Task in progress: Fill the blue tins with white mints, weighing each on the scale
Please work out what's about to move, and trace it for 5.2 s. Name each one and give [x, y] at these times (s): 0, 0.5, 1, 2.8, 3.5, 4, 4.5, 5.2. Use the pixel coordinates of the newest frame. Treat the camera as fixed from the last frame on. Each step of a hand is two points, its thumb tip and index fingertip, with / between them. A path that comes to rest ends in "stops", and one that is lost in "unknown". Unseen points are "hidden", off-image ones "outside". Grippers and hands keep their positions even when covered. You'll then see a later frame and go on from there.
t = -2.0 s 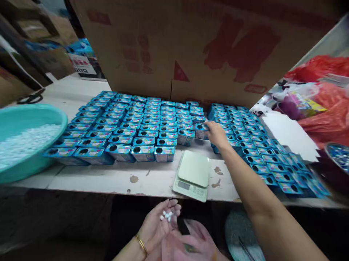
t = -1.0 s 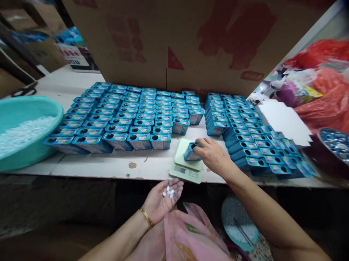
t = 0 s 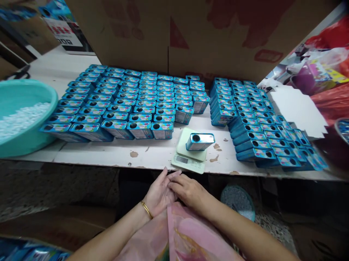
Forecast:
handful of white mints: [181, 160] [190, 144] [197, 135] hidden hidden hidden hidden hidden
handful of white mints: hidden hidden hidden hidden hidden [161, 158] [175, 154] [163, 166]
left hand: [160, 171]/[174, 173] [175, 126]/[191, 129] [189, 114]/[198, 120] unknown
right hand: [167, 195]/[162, 190] [188, 147]/[181, 143] [194, 137]/[188, 133] [211, 179]/[208, 172] [158, 192]/[150, 187] [155, 170]/[151, 166] [173, 150]/[168, 148] [198, 144]/[190, 141]

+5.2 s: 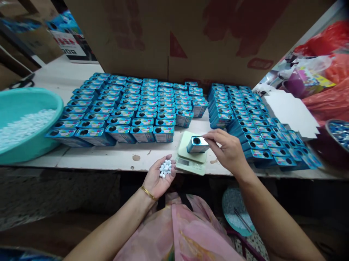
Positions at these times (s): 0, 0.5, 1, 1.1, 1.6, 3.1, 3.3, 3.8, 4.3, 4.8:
handful of white mints: [166, 168] [172, 188] [170, 171] [169, 172] [177, 161] [175, 171] [174, 173] [174, 188] [171, 188] [173, 185]
left hand: [160, 162]/[162, 159] [168, 178]/[171, 178] [164, 162]/[168, 162] [165, 161]/[167, 162] [170, 152]/[174, 153] [170, 164]/[174, 163] [168, 166]/[172, 164] [170, 180]/[176, 180] [169, 178]/[173, 179] [167, 175]/[173, 176]
right hand: [198, 145]/[191, 143] [171, 187]/[169, 173] [166, 171]/[162, 162] [165, 169]/[160, 165] [181, 151]/[177, 149] [190, 143]/[185, 139] [194, 141]/[187, 138] [168, 207]/[164, 206] [172, 194]/[165, 189] [196, 160]/[186, 152]

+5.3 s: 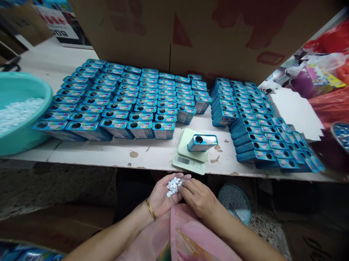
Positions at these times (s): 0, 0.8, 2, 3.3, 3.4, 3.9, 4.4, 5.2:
blue mint tin: [202, 142] [202, 142] [202, 106] [203, 110] stops
handful of white mints: [174, 186] [173, 180] [154, 181] [166, 182] [170, 184] [173, 190] [181, 164] [167, 177]
left hand: [169, 177]/[174, 177] [166, 172]/[172, 171] [151, 173]/[153, 171] [163, 174]/[167, 172] [166, 176]/[171, 174] [170, 179]/[178, 179] [174, 154]/[181, 152] [164, 163]/[173, 159]
right hand: [174, 198]/[170, 191] [200, 147]/[194, 140] [201, 109]/[199, 102] [207, 145]/[195, 141] [192, 174]/[182, 165] [174, 199]/[170, 194] [188, 156]/[181, 153] [169, 180]/[162, 172]

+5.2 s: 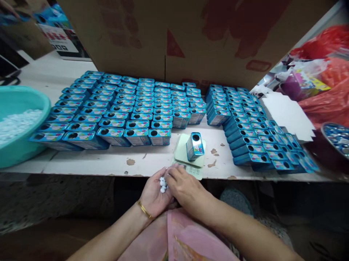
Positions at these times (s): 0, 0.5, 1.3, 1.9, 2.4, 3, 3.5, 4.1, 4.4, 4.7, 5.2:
handful of white mints: [163, 184] [160, 191] [169, 178] [170, 200] [170, 183] [168, 169] [162, 175] [159, 184] [163, 191] [164, 193] [179, 167]
left hand: [161, 170]/[169, 165] [158, 177]/[161, 175] [163, 167]/[172, 163] [167, 182]/[177, 180] [168, 170]/[176, 167] [164, 157]/[172, 153] [158, 162]/[166, 157] [156, 171]/[164, 167] [160, 181]/[170, 179] [161, 182]/[170, 181] [155, 161]/[169, 158]
right hand: [165, 187]/[158, 179] [161, 193]/[157, 190] [184, 163]/[177, 157] [170, 204]/[162, 197] [170, 186]/[163, 184] [193, 140]/[189, 136] [198, 140]/[190, 137] [173, 180]/[164, 173] [162, 202]/[154, 197] [162, 198]/[155, 194] [177, 169]/[171, 166]

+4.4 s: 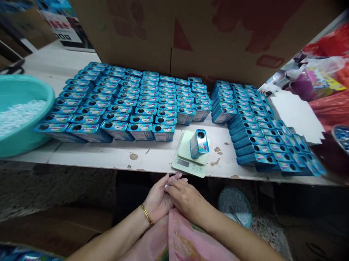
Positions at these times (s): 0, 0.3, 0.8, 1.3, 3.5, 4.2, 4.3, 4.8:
handful of white mints: [166, 187] [166, 189] [184, 163] hidden hidden hidden hidden hidden
handful of white mints: hidden hidden hidden hidden hidden [153, 179] [161, 178] [170, 190]
left hand: [163, 176]/[173, 176] [164, 178]/[173, 177] [159, 157]/[173, 154] [145, 161]/[153, 156] unknown
right hand: [164, 197]/[156, 192] [164, 193]/[157, 189] [181, 166]/[175, 162] [208, 140]/[202, 136] [167, 197]/[160, 192] [198, 148]/[197, 134] [196, 154]/[196, 138] [169, 195]/[162, 188]

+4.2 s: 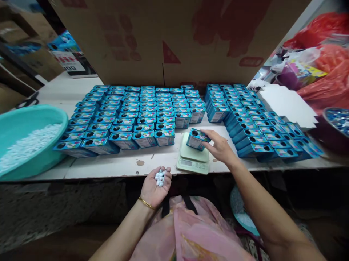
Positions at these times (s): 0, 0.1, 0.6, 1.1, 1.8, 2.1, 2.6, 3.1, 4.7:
handful of white mints: [160, 178] [167, 177] [176, 186] [179, 172] [175, 176] [178, 191] [180, 190] [179, 176] [180, 190]
left hand: [154, 171]/[154, 171] [160, 172]/[161, 169] [173, 176]/[179, 174] [174, 164]/[176, 162] [170, 169]/[175, 166] [174, 179]/[181, 177] [176, 181]/[182, 178] [174, 168]/[179, 164] [175, 177]/[185, 175]
right hand: [196, 144]/[193, 132] [194, 149]/[192, 135] [176, 191]/[169, 186] [178, 171]/[174, 168] [192, 150]/[185, 146] [178, 194]/[170, 186] [180, 195]/[174, 190] [180, 178]/[172, 173] [183, 198]/[176, 194]

